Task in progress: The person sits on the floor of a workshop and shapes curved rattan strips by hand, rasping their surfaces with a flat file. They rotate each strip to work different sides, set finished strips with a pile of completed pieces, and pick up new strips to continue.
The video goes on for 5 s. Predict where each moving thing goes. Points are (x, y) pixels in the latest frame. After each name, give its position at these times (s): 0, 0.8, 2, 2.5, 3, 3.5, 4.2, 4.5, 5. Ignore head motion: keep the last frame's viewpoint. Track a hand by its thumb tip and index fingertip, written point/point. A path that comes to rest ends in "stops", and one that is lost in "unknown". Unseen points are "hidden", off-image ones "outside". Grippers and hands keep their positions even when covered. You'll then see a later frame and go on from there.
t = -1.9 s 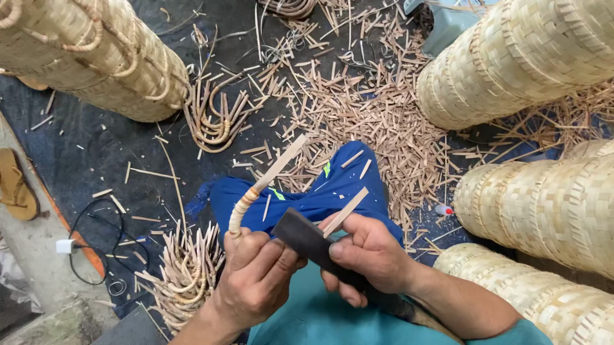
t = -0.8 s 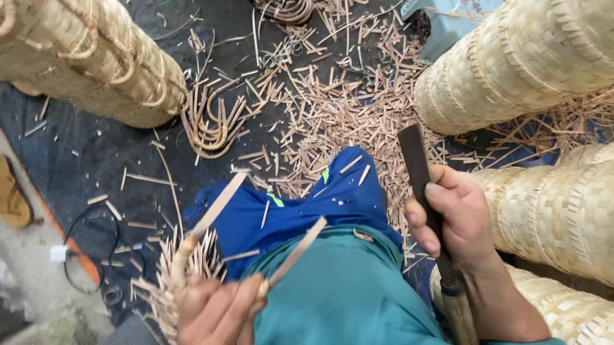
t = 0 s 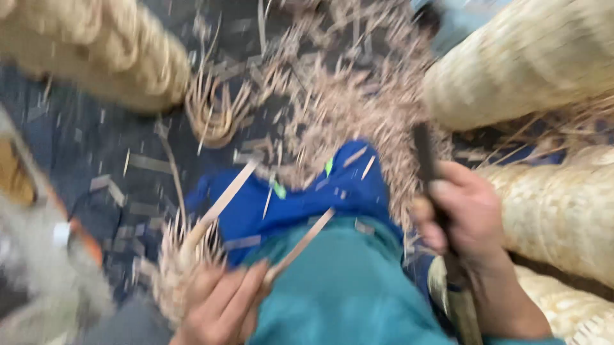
flat dark blade with wooden handle: (445, 235) (427, 247) (414, 259) (359, 259) (336, 270) (353, 263) (358, 258) (411, 239) (365, 258)
U-shaped rattan strip with banded wrapping: (188, 254) (198, 240) (180, 252) (205, 244) (222, 219) (218, 240) (218, 239) (192, 249) (210, 256)
left hand: (262, 279)/(261, 265) (275, 267)/(271, 250) (259, 285)/(253, 268) (282, 274)/(275, 258) (291, 249)/(287, 239) (294, 265)/(287, 247) (291, 266)/(285, 249) (270, 278)/(262, 263) (284, 278)/(275, 263)
right hand: (426, 182)/(408, 170) (410, 194)/(398, 180) (390, 192)/(381, 190) (343, 225)/(329, 229) (321, 248)/(306, 235) (339, 233)/(324, 233) (341, 224)/(329, 219) (386, 188)/(368, 183) (345, 215)/(337, 211)

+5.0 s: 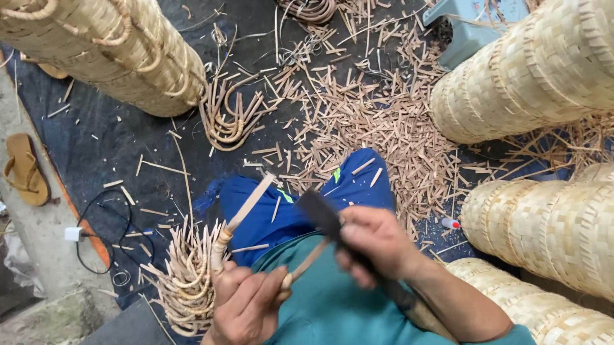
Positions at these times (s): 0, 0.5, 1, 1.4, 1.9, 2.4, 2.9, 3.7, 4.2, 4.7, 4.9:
flat dark blade with wooden handle: (369, 265) (388, 223) (378, 200) (343, 194) (368, 224) (361, 247) (340, 257) (409, 241) (342, 255) (353, 253) (367, 244)
U-shaped rattan strip with banded wrapping: (218, 255) (189, 282) hidden hidden hidden hidden hidden hidden hidden hidden hidden
U-shaped rattan strip with pale wrapping: hidden hidden (215, 135) (230, 155) (291, 209) (291, 270) (288, 283) (290, 268) (295, 278) (294, 289) (292, 292)
left hand: (289, 281)/(281, 265) (213, 252)/(193, 250) (238, 147)/(224, 135) (236, 158)/(238, 154) (276, 197)/(250, 163) (292, 218)/(306, 207) (291, 231)/(301, 228) (294, 222)/(305, 211) (305, 226)/(314, 226) (300, 237)/(312, 228) (298, 247)/(310, 231)
right hand: (352, 222)/(343, 218) (377, 188)/(367, 185) (377, 186)/(372, 186) (334, 174)/(328, 175) (352, 185)/(346, 198) (340, 215)/(326, 200) (323, 226)/(312, 217) (396, 197)/(391, 178) (327, 228)/(319, 206) (341, 221)/(328, 214) (358, 210)/(350, 199)

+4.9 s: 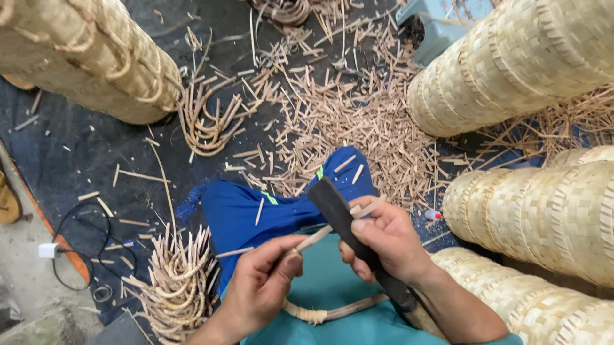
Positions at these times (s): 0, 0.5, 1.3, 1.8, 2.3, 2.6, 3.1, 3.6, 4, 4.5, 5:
flat dark blade with wooden handle: (369, 257) (348, 268) (409, 250) (367, 262) (369, 264) (367, 262) (364, 264) (419, 254) (379, 255) (353, 269) (349, 272)
U-shaped rattan strip with pale wrapping: (297, 312) (300, 300) (291, 314) (296, 310) (293, 314) (292, 313) (293, 314) (263, 268) (282, 241) (250, 213) (243, 225)
left hand: (300, 265)/(311, 247) (300, 247)/(308, 235) (290, 267)/(302, 249) (294, 260)/(304, 242) (290, 264)/(299, 246) (292, 268)/(299, 248) (290, 270)/(298, 251) (238, 225)/(245, 209) (275, 214)/(246, 191) (309, 243)/(317, 227) (311, 258)/(307, 249)
right hand: (359, 223)/(349, 211) (339, 238)/(330, 222) (392, 197)/(378, 195) (352, 224)/(343, 216) (356, 228)/(346, 212) (352, 225)/(338, 224) (350, 230)/(336, 223) (412, 205)/(389, 197) (366, 210)/(347, 208) (340, 238)/(324, 226) (343, 246)/(322, 233)

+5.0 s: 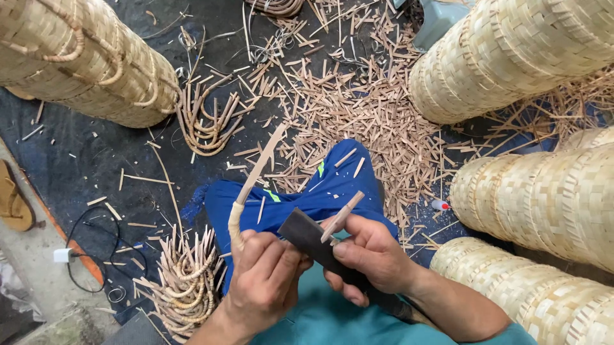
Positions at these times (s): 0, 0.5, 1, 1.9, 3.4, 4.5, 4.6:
flat dark blade with wooden handle: (345, 271) (383, 247) (353, 263) (363, 264) (423, 252) (386, 194) (373, 193)
U-shaped rattan strip with pale wrapping: (235, 228) (212, 213) (224, 237) (204, 258) (178, 288) hidden hidden
left hand: (306, 258)/(301, 250) (287, 243)/(282, 235) (294, 261)/(292, 242) (289, 273)/(281, 252) (262, 293)/(253, 285) (201, 163)/(182, 158) (196, 164)/(182, 163)
right hand: (338, 245)/(318, 233) (363, 213)/(352, 195) (341, 231)/(323, 229) (347, 228)/(337, 214) (405, 190)/(390, 190) (394, 199)/(387, 195) (382, 196)/(376, 191)

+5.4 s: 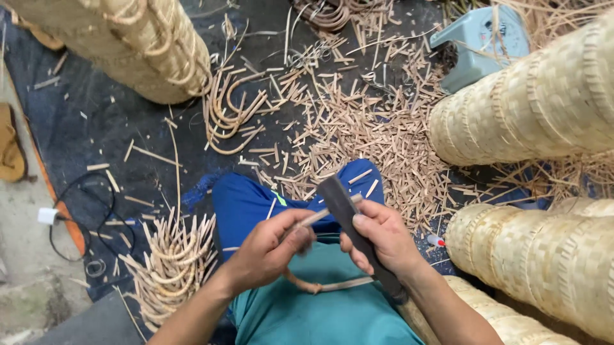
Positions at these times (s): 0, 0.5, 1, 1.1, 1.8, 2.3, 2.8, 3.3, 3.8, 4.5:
flat dark blade with wooden handle: (371, 257) (361, 280) (357, 282) (360, 281) (408, 266) (384, 280) (378, 288) (370, 283) (390, 282) (392, 282)
U-shaped rattan strip with tan wrapping: (296, 281) (306, 297) (309, 309) (310, 313) (309, 308) (313, 325) (322, 320) (319, 318) (319, 326) (317, 326)
left hand: (310, 235)/(316, 219) (309, 239)/(316, 249) (310, 253)/(321, 260) (311, 254)/(310, 270) (313, 253)/(327, 242) (313, 274)/(327, 259) (318, 261)/(328, 247) (315, 266)/(327, 251) (320, 281)/(334, 264) (314, 282)/(326, 266)
right hand: (359, 216)/(343, 215) (346, 248)/(331, 226) (352, 254)/(335, 235) (355, 253)/(339, 232) (398, 231)/(389, 213) (373, 245)/(360, 241) (378, 252)/(363, 225) (369, 249)/(358, 238) (382, 246)/(370, 242) (386, 250)/(367, 246)

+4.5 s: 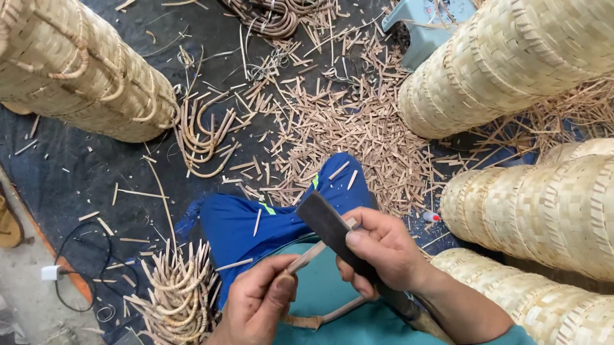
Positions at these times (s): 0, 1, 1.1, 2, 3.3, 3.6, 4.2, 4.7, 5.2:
flat dark blade with wooden handle: (363, 265) (421, 241) (420, 246) (350, 275) (347, 274) (354, 272) (361, 276) (348, 285) (357, 271)
U-shaped rattan strip with tan wrapping: (297, 321) (280, 308) (265, 286) (234, 232) (221, 253) (220, 261) (223, 274) (222, 257) (218, 266)
left hand: (288, 279)/(302, 262) (256, 267)/(268, 248) (237, 240)/(252, 224) (297, 255)/(295, 241) (291, 270)/(289, 259) (292, 282)/(287, 263) (293, 295)/(287, 275) (289, 271)/(286, 257) (292, 282)/(284, 265)
right hand: (351, 235)/(336, 236) (409, 196)/(393, 186) (418, 200)/(399, 189) (332, 236)/(317, 223) (332, 245)/(319, 240) (338, 242)/(327, 245) (343, 242)/(336, 252) (330, 256)/(320, 251) (342, 237)/(333, 241)

